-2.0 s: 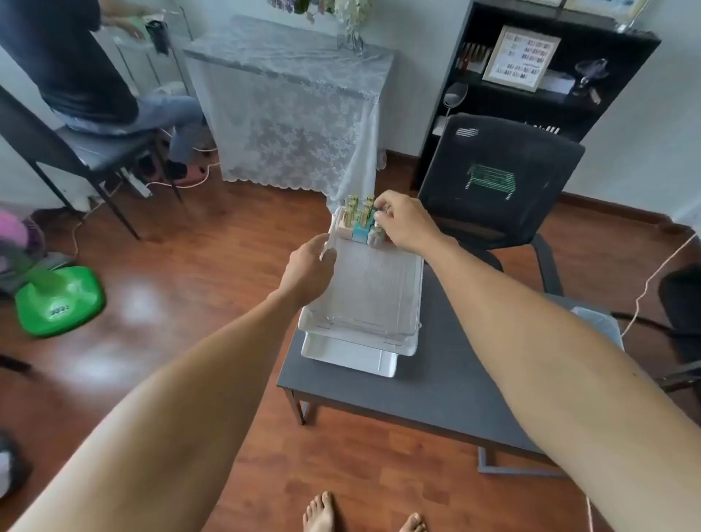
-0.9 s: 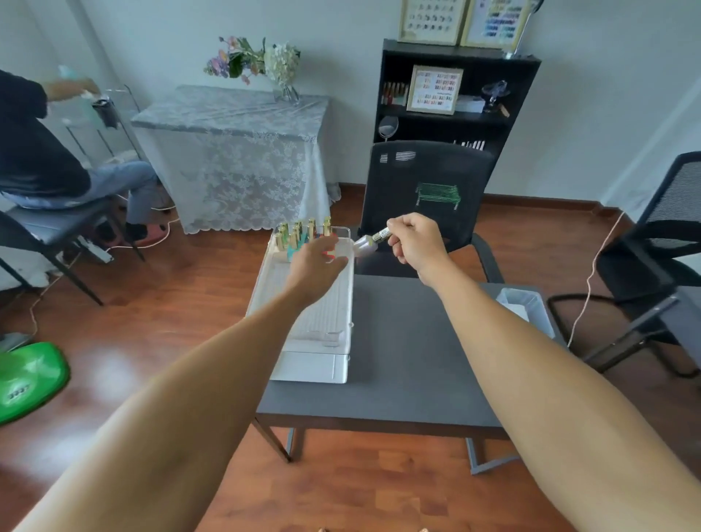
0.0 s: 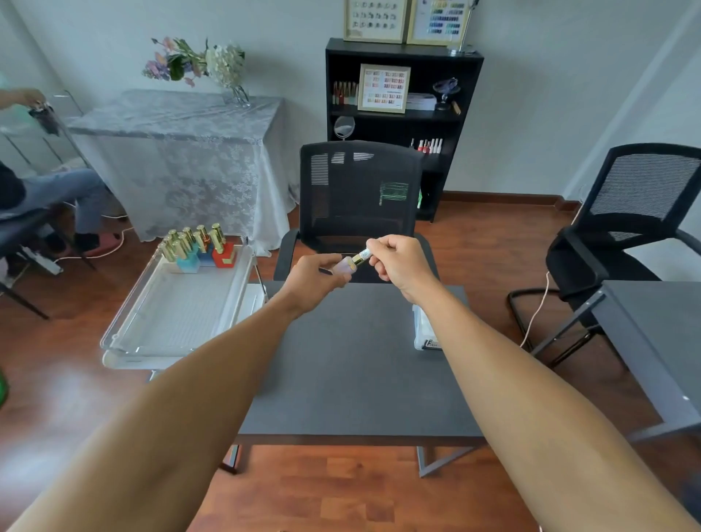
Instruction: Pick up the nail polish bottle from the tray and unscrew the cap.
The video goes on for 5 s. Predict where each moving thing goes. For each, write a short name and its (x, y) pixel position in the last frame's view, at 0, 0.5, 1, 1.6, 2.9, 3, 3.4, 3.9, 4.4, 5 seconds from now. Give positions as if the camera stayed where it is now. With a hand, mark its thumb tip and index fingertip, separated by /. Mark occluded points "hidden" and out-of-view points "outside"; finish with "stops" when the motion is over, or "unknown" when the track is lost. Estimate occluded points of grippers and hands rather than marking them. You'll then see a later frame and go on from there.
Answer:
pale lilac nail polish bottle: (344, 267) (336, 261) (339, 261) (336, 260) (331, 255) (331, 255) (330, 253) (332, 249) (334, 254) (341, 293)
gold nail polish cap with brush: (363, 256) (354, 252) (356, 250) (354, 249) (362, 226) (361, 221) (360, 224) (358, 226) (376, 221) (378, 308)
left hand: (351, 274)/(351, 264) (339, 261)/(342, 260) (343, 263)/(347, 265) (341, 261)/(343, 265) (335, 262)/(334, 261) (334, 262)/(333, 260) (333, 260)/(332, 257) (336, 257)/(335, 254) (338, 259)/(336, 259) (344, 303)/(340, 300)
right hand: (371, 243)/(368, 255) (367, 244)/(360, 246) (365, 241)/(365, 246) (354, 229)/(364, 249) (362, 223)/(366, 229) (359, 212)/(366, 227) (357, 204)/(366, 227) (355, 205)/(365, 228) (378, 213)/(382, 230) (375, 312)/(379, 304)

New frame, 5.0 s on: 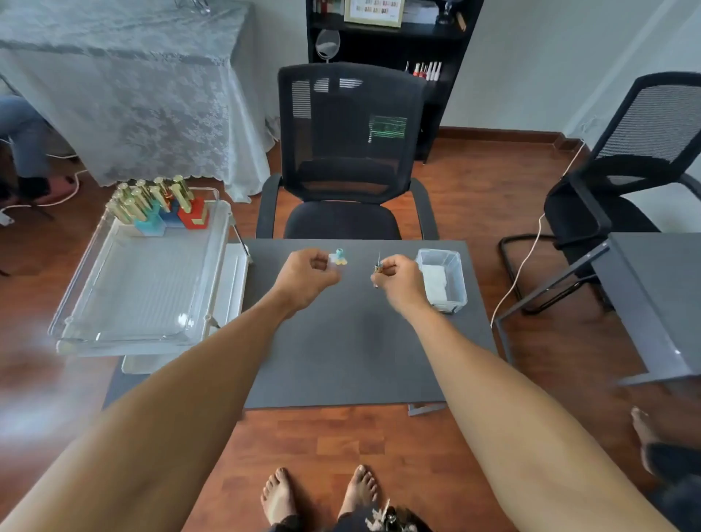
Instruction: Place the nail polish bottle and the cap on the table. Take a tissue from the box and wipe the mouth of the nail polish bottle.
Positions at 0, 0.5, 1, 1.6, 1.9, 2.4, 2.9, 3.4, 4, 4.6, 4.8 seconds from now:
pale lilac nail polish bottle: (337, 259) (345, 289) (353, 286) (361, 278) (358, 281) (363, 280) (362, 268) (333, 236) (302, 236) (307, 225) (306, 223)
gold nail polish cap with brush: (378, 273) (380, 293) stops
small white square tissue: hidden hidden hidden hidden hidden hidden (435, 258) (349, 214) (308, 218) (321, 207) (317, 206)
left hand: (341, 271)/(336, 267) (350, 302)/(345, 292) (357, 298)/(352, 287) (365, 291)/(359, 281) (363, 294)/(358, 283) (368, 291)/(362, 282) (367, 279)/(360, 268) (343, 248)/(333, 237) (315, 240)/(300, 239) (313, 226)/(309, 227) (313, 223)/(310, 221)
right hand: (375, 278)/(379, 269) (384, 304)/(381, 299) (395, 304)/(393, 287) (439, 284)/(429, 288) (439, 286)/(435, 292) (442, 289)/(438, 292) (444, 261)/(441, 253) (363, 210)/(360, 215) (322, 216)/(320, 218) (333, 203)/(329, 206) (331, 200)/(327, 205)

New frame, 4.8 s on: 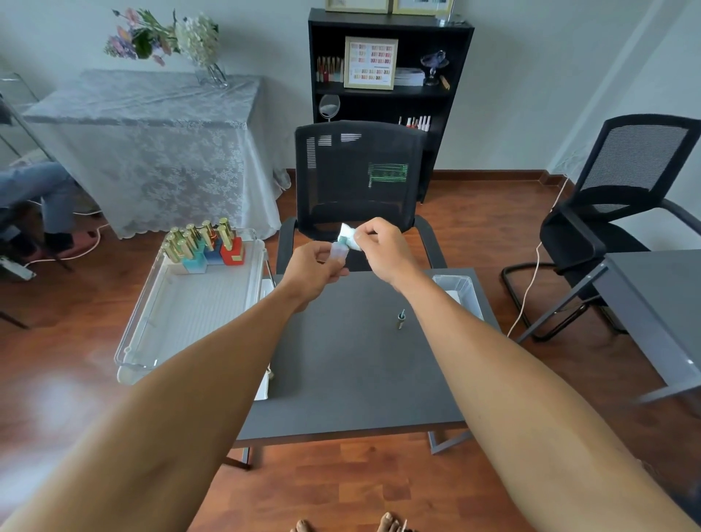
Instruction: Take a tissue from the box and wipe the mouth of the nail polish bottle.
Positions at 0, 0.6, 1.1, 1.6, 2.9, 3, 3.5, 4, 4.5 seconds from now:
pale lilac nail polish bottle: (338, 252) (344, 246) (349, 242) (358, 240) (355, 248) (355, 249) (356, 248) (347, 250) (355, 244)
small white square tissue: (348, 237) (353, 232) (359, 229) (367, 225) (366, 237) (366, 238) (372, 228) (361, 237) (368, 230)
left hand: (346, 252)/(342, 251) (350, 243)/(351, 254) (359, 239)/(355, 244) (361, 242)/(358, 241) (366, 250)/(353, 248) (364, 255)/(350, 251) (363, 253)/(349, 245) (357, 255)/(341, 252) (363, 245)/(353, 240)
right hand: (360, 231)/(356, 236) (366, 230)/(363, 235) (371, 229)/(368, 232) (379, 225)/(376, 229) (377, 236)/(376, 239) (377, 237)/(375, 240) (388, 227)/(383, 226) (376, 237)/(370, 240) (384, 227)/(379, 229)

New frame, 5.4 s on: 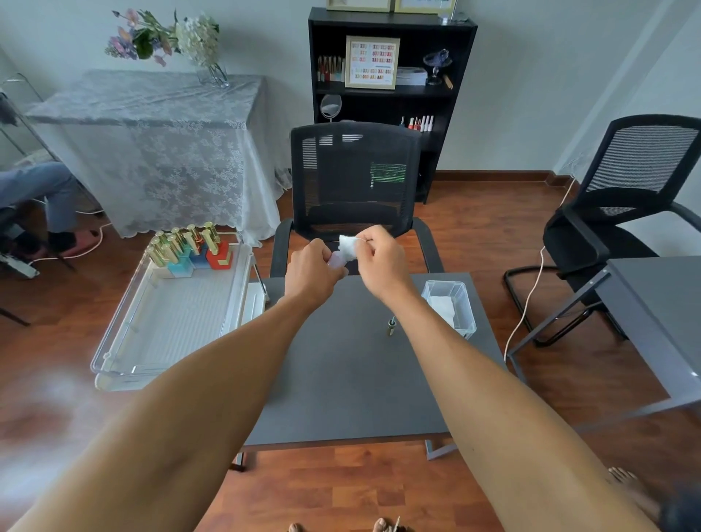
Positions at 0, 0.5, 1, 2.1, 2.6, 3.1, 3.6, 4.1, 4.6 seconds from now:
pale lilac nail polish bottle: (336, 260) (342, 248) (338, 252) (337, 256) (333, 263) (324, 282) (324, 333) (332, 343) (339, 332)
small white square tissue: (348, 247) (355, 235) (358, 236) (372, 236) (368, 248) (358, 272) (353, 356) (364, 363) (364, 363)
left hand: (343, 261)/(330, 265) (351, 254)/(335, 253) (347, 261)/(333, 259) (345, 264)/(330, 257) (340, 275)/(328, 263) (332, 289)/(321, 281) (329, 343)/(320, 336) (337, 351)/(329, 345) (345, 339)/(336, 334)
right hand: (364, 240)/(358, 242) (372, 237)/(366, 238) (376, 237)/(370, 237) (390, 236)/(385, 234) (387, 246)/(383, 245) (376, 270)/(370, 268) (366, 356)/(366, 356) (380, 362)/(375, 361) (388, 337)/(393, 327)

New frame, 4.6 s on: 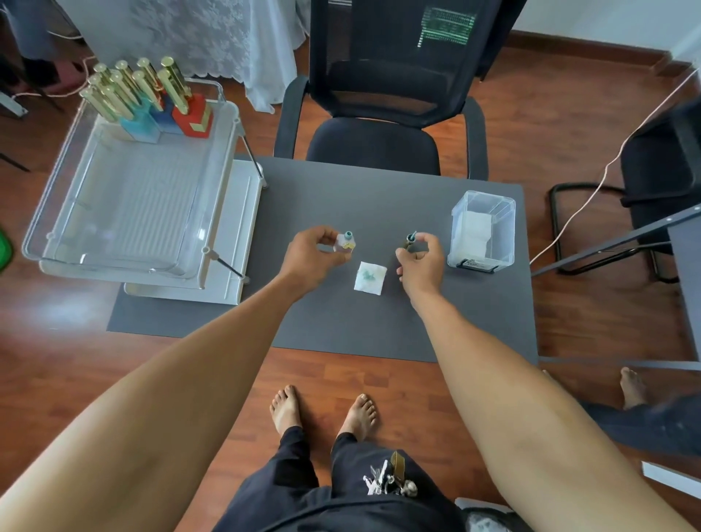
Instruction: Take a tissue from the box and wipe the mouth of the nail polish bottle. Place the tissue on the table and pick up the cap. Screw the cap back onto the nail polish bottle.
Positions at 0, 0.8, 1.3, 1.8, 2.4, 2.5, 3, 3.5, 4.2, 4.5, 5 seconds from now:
pale lilac nail polish bottle: (345, 241) (339, 201) (339, 163) (341, 156) (345, 159) (344, 161) (334, 159) (332, 156) (328, 157) (330, 158) (334, 163)
gold nail polish cap with brush: (410, 241) (393, 167) (392, 133) (386, 137) (371, 155) (372, 160) (365, 155) (361, 153) (356, 156) (357, 156) (365, 160)
left hand: (350, 251)/(341, 243) (343, 213)/(331, 200) (346, 178)/(338, 161) (350, 169)/(344, 153) (355, 172)/(352, 152) (355, 173)/(350, 153) (346, 173)/(343, 152) (343, 170)/(339, 148) (339, 172)/(336, 149) (340, 173)/(337, 149) (345, 176)/(341, 157)
right hand: (403, 253)/(412, 242) (392, 182)/(402, 179) (412, 127)/(403, 130) (405, 126)/(398, 129) (384, 129)/(393, 161) (378, 117)/(396, 171) (386, 121)/(392, 166) (384, 132)/(388, 142) (380, 147)/(381, 151) (374, 145)/(379, 139) (384, 144)/(382, 153)

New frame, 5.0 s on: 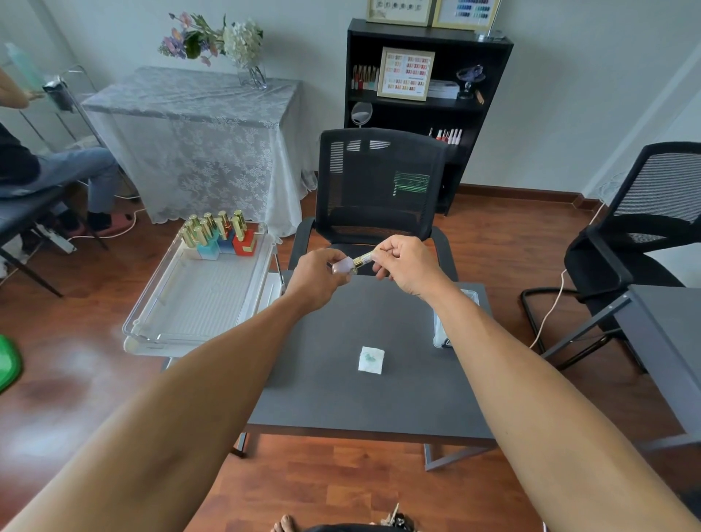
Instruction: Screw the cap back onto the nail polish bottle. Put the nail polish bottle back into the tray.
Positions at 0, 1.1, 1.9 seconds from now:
pale lilac nail polish bottle: (343, 265) (239, 251) (207, 249)
gold nail polish cap with brush: (365, 259) (253, 240) (209, 233)
left hand: (350, 274)/(347, 262) (179, 270)/(171, 251) (154, 276)/(162, 250)
right hand: (375, 252)/(374, 258) (264, 229)/(265, 235) (208, 230)/(214, 234)

